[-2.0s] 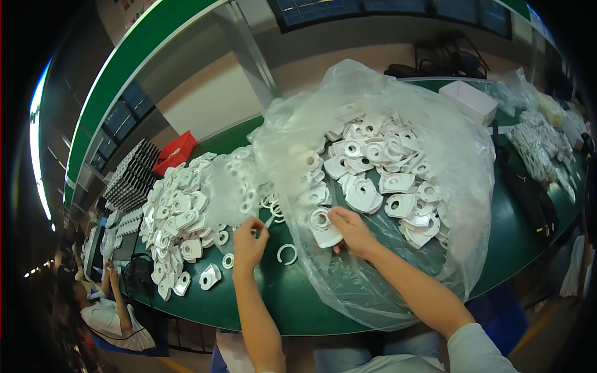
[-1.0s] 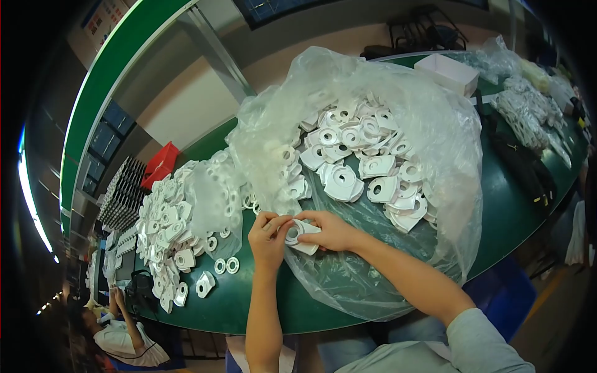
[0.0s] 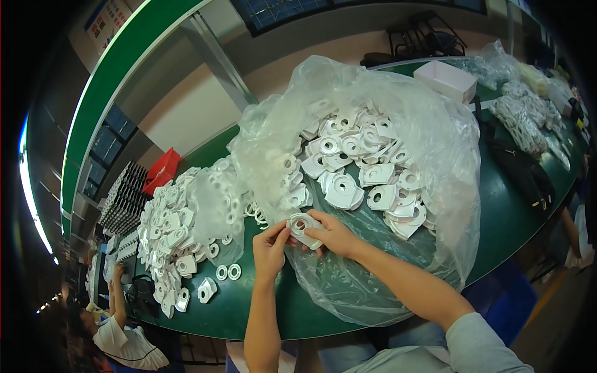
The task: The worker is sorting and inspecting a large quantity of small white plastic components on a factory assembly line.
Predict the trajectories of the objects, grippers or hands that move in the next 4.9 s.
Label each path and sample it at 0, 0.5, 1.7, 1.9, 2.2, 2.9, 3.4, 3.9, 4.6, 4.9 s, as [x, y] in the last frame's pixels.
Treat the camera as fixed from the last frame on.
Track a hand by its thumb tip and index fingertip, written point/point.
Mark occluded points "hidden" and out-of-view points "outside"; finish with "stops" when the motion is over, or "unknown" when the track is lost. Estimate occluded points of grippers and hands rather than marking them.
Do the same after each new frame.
white plastic plate with round hole: [306, 230] [305, 238] [159, 231] hidden hidden hidden hidden hidden hidden hidden
thin white split ring: [276, 259] [276, 259] [276, 259] [276, 259] [276, 259] [276, 259] [276, 259] [276, 259] [275, 249] [248, 235]
small white plastic washer: [227, 239] [227, 239] [227, 239] [227, 239] hidden hidden hidden hidden [303, 230] [299, 233]
left hand: [288, 228]/[291, 222] [290, 231]/[292, 224] [167, 236]/[164, 233] [220, 248]/[218, 245] [233, 241]/[227, 241] [244, 225]/[242, 220] [268, 237]/[270, 228] [250, 233]/[256, 224] [276, 259]/[274, 250] [240, 233]/[247, 232]
right hand: [304, 230]/[299, 226] [301, 230]/[301, 238] [308, 222]/[306, 236] [301, 231]/[300, 235] [326, 179]/[335, 172] [286, 225]/[282, 217] [288, 232]/[280, 222] [305, 234]/[301, 235] [305, 233]/[300, 236] [307, 226]/[299, 236]

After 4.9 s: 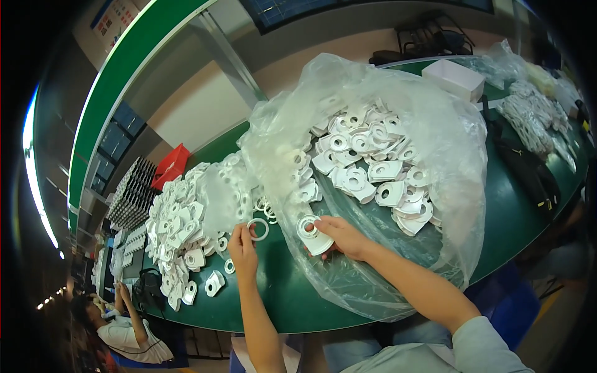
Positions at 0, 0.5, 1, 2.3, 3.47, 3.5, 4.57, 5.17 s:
thin white split ring: [257, 229] [303, 238] [305, 241] [306, 233] hidden hidden hidden hidden
left hand: [250, 227]/[256, 226] [291, 226]/[293, 225] [298, 227]/[297, 225] [299, 234]/[302, 229] [202, 235]/[189, 224] [236, 239]/[229, 226] [216, 235]/[210, 236] [235, 230]/[229, 225]
right hand: [317, 220]/[308, 230] [313, 224]/[305, 239] [310, 236]/[304, 239] [312, 230]/[309, 240] [326, 203]/[322, 208] [329, 199]/[325, 205] [329, 172]/[332, 170] [302, 233]/[300, 208]

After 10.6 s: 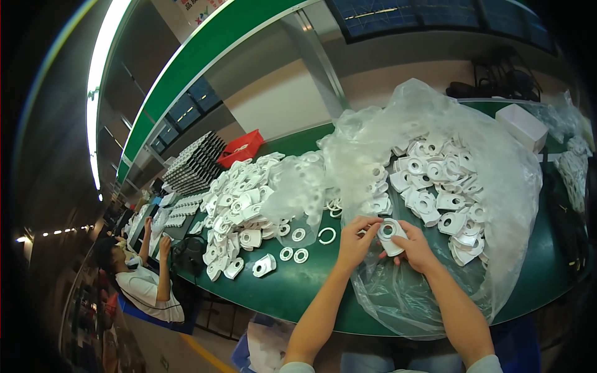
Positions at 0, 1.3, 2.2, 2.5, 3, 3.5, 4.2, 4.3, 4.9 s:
white plastic plate with round hole: [392, 237] [391, 246] [323, 222] [281, 192] hidden hidden hidden hidden hidden
white plastic plate with round hole: hidden hidden hidden hidden hidden hidden [424, 204] [421, 209] [392, 219]
thin white split ring: [387, 230] [388, 240] [314, 220] hidden hidden hidden hidden hidden hidden
small white plastic washer: [298, 234] [298, 234] [298, 234] [298, 234] [298, 234] [300, 233] [301, 232] [300, 232] [300, 220]
left hand: [377, 225]/[379, 220] [386, 233]/[389, 226] [308, 214]/[313, 211] [266, 189]/[267, 187] [331, 234]/[326, 229] [314, 219]/[311, 222] [303, 239]/[297, 235] [303, 239]/[298, 235] [312, 220]/[307, 213]
right hand: [392, 238]/[386, 226] [394, 229]/[389, 240] [396, 227]/[386, 238] [395, 231]/[387, 242] [394, 231]/[389, 239] [440, 181]/[446, 175] [427, 202]/[434, 201] [424, 207]/[432, 207] [391, 221]/[388, 208]

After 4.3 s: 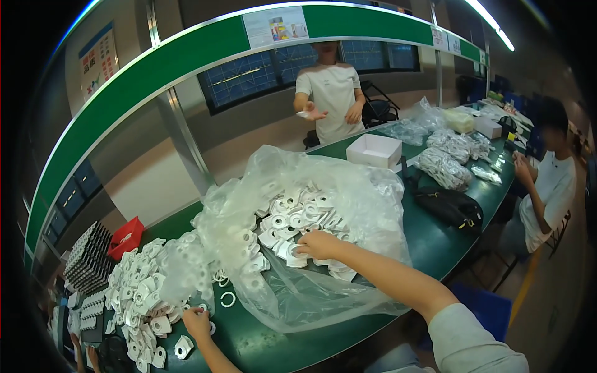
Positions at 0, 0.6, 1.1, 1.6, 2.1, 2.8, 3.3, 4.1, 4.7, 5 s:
white plastic plate with round hole: [297, 255] [274, 272] [267, 291] [271, 288] [270, 289] [270, 292] [277, 290] [276, 289] [276, 289] [268, 293]
thin white split ring: [228, 299] [228, 299] [228, 299] [228, 299] [217, 288] [264, 287] [273, 284] [270, 284] [270, 283] [262, 289]
small white plastic washer: [201, 309] [195, 296] [260, 284] [267, 281] [266, 283] [266, 285] hidden hidden hidden hidden
left hand: [207, 314]/[200, 313] [206, 294]/[200, 289] [260, 296]/[261, 287] [241, 295]/[238, 286] [221, 299]/[217, 296] [256, 299]/[259, 292] [264, 292]/[261, 282] [264, 286]/[260, 278] [262, 286]/[258, 279] [252, 289]/[250, 286]
right hand: [299, 252]/[306, 250] [273, 274]/[267, 264] [269, 293]/[261, 282] [271, 289]/[264, 278] [269, 289]/[262, 280] [270, 292]/[260, 283] [278, 291]/[267, 281] [279, 290]/[268, 278] [278, 291]/[269, 278] [278, 299]/[261, 282]

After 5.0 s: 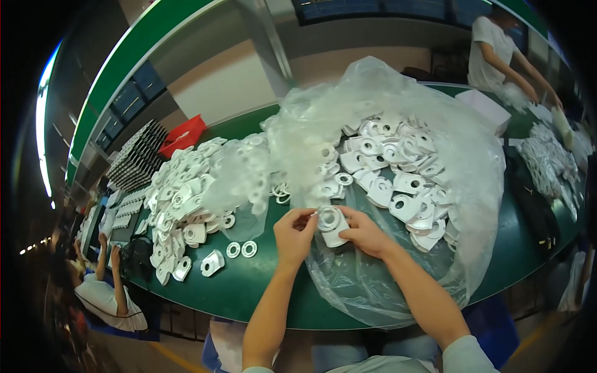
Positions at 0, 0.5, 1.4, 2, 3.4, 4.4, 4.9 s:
white plastic plate with round hole: [332, 226] [332, 228] [334, 227] [337, 221] [336, 228] [340, 236] [342, 233]
thin white split ring: [327, 219] [329, 220] [331, 219] [332, 213] [333, 224] [338, 234] [339, 232]
left hand: [315, 216]/[314, 211] [318, 217]/[317, 210] [319, 218]/[318, 209] [322, 212]/[323, 210] [319, 221]/[321, 215] [323, 235]/[326, 223] [325, 229]/[329, 219]
right hand: [341, 236]/[328, 210] [334, 232]/[326, 213] [334, 231]/[328, 213] [339, 209]/[328, 210] [335, 222]/[333, 221] [345, 217]/[339, 220] [342, 222]/[344, 219]

